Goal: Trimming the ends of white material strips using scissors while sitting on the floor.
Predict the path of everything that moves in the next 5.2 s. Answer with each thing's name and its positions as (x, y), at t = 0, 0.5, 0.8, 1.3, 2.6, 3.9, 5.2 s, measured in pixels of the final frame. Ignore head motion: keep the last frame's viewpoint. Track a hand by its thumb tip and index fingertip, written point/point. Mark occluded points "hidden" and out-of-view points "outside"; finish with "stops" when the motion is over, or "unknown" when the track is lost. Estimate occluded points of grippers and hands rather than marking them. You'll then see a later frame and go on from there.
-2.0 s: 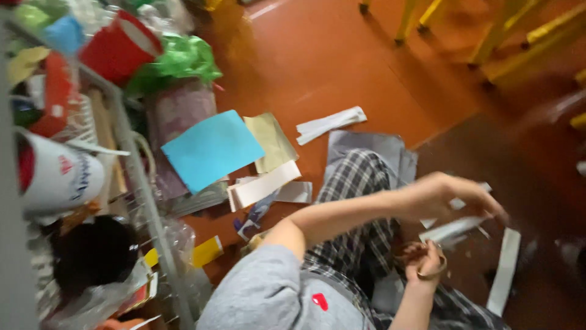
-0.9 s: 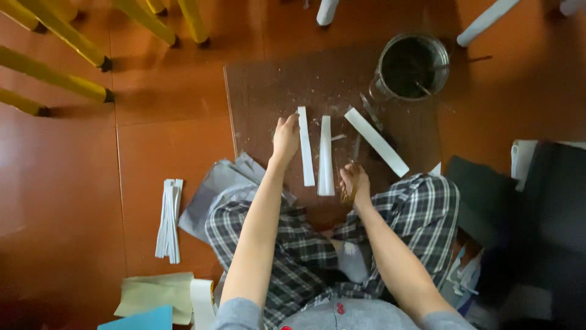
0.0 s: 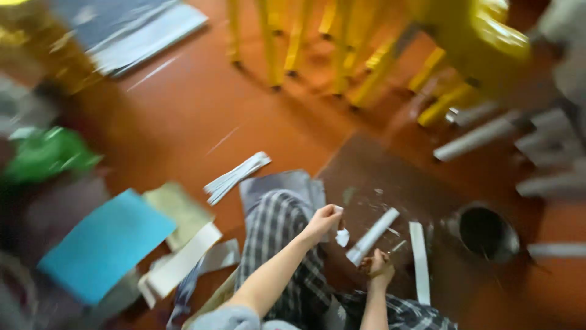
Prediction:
gold-handled scissors: (381, 259) (372, 263) (352, 272) (341, 281) (321, 290) (355, 274) outside
white paper strip: (339, 225) (310, 238) (307, 247) (296, 266) (308, 266) (328, 280) (383, 260)
left hand: (341, 213)/(342, 217) (319, 225)/(315, 228) (316, 228)/(321, 225) (307, 225)/(310, 217) (302, 234)/(317, 231) (327, 262)/(334, 262) (363, 260)/(363, 266)
right hand: (377, 249)/(373, 251) (364, 260)/(360, 255) (343, 279)/(338, 283) (333, 293)/(325, 283) (327, 317)/(303, 274) (344, 287)/(346, 261) outside/(348, 317)

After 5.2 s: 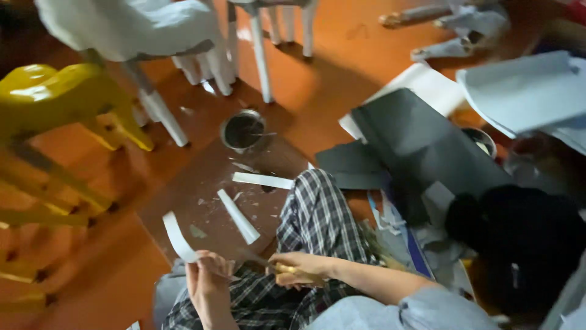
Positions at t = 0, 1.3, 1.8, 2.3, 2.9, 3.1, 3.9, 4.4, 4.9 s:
gold-handled scissors: (274, 267) (266, 252) (264, 254) (266, 259) (265, 270) (261, 268) (254, 259) (256, 250) (258, 235)
white paper strip: (186, 249) (207, 224) (217, 228) (203, 226) (211, 253) (218, 253) (232, 259) (238, 255) (232, 231)
left hand: (202, 258)/(211, 256) (198, 218)/(205, 210) (201, 223)/(216, 217) (201, 227)/(216, 222) (182, 237)/(197, 231) (191, 238)/(205, 231) (204, 239)/(202, 239) (212, 237)/(210, 237) (234, 235)/(235, 237)
right hand: (276, 277)/(267, 269) (261, 271)/(254, 250) (261, 272)/(256, 255) (257, 278)/(253, 258) (260, 288)/(258, 271) (250, 284)/(247, 269) (252, 274)/(245, 262) (250, 261)/(246, 251) (249, 241)/(247, 242)

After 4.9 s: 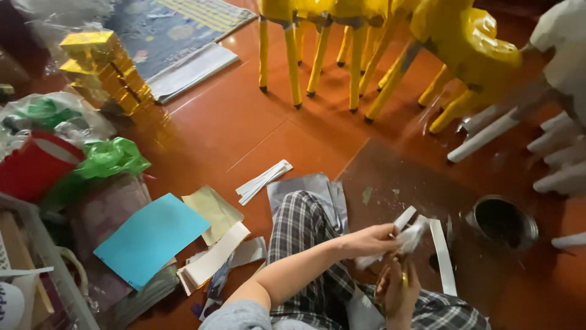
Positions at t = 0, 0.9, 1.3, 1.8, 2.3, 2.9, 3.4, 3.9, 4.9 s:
gold-handled scissors: (403, 270) (366, 261) (362, 260) (360, 262) (359, 262) (358, 267) (348, 267) (349, 262) (356, 264)
white paper strip: (403, 242) (365, 216) (361, 210) (359, 206) (355, 204) (356, 210) (348, 203) (349, 200) (366, 219)
left hand: (400, 245)/(396, 246) (373, 191)/(377, 200) (366, 192)/(372, 202) (363, 193)/(369, 202) (360, 192)/(367, 200) (357, 190)/(367, 195) (346, 185)/(355, 190) (348, 183)/(357, 189) (370, 201)/(367, 208)
right hand: (396, 261)/(391, 257) (369, 260)/(359, 252) (356, 264)/(355, 251) (354, 267)/(353, 253) (353, 267)/(352, 254) (347, 268)/(350, 253) (337, 272)/(344, 253) (338, 269)/(346, 250) (343, 266)/(355, 259)

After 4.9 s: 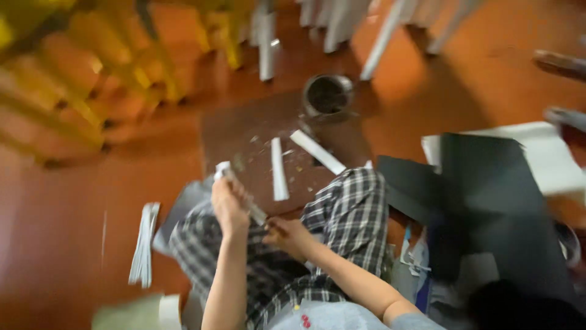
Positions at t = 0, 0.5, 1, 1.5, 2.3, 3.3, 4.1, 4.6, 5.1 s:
gold-handled scissors: (271, 227) (274, 225) (271, 227) (270, 225) (278, 218) (281, 225) (283, 220) (281, 224) (300, 199)
white paper strip: (241, 192) (238, 188) (243, 190) (245, 193) (256, 187) (262, 201) (267, 200) (243, 198) (289, 218)
left hand: (230, 177)/(232, 185) (229, 180)/(236, 187) (232, 179)/(239, 185) (235, 181)/(242, 188) (247, 180)/(249, 185) (254, 185)/(253, 185) (255, 191)/(256, 196) (220, 193)/(219, 192) (291, 213)/(290, 218)
right hand: (263, 240)/(268, 225) (265, 238)/(268, 230) (263, 235)/(269, 227) (263, 236)/(269, 228) (269, 227)/(268, 212) (272, 230)/(273, 220) (271, 227)/(272, 216) (275, 234)/(276, 218) (289, 209)/(289, 200)

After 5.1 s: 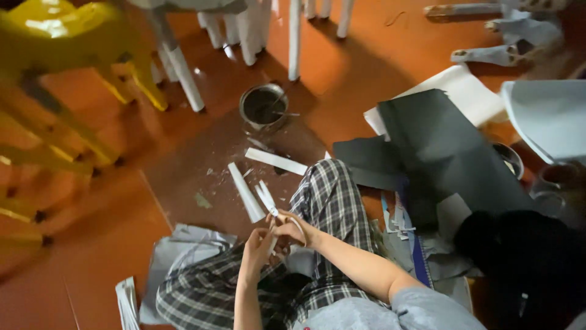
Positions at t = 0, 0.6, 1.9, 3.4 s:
gold-handled scissors: (277, 215) (281, 206) (282, 217) (265, 261)
white paper strip: (273, 238) (146, 280) hidden hidden
white paper strip: (245, 192) (245, 192) (245, 192) (230, 254)
left hand: (272, 232)/(273, 237) (143, 290)/(152, 292) (243, 191)/(235, 183) (233, 242)/(228, 233)
right hand: (270, 229)/(267, 221) (274, 219)/(271, 211) (275, 225)/(272, 222) (261, 272)/(249, 267)

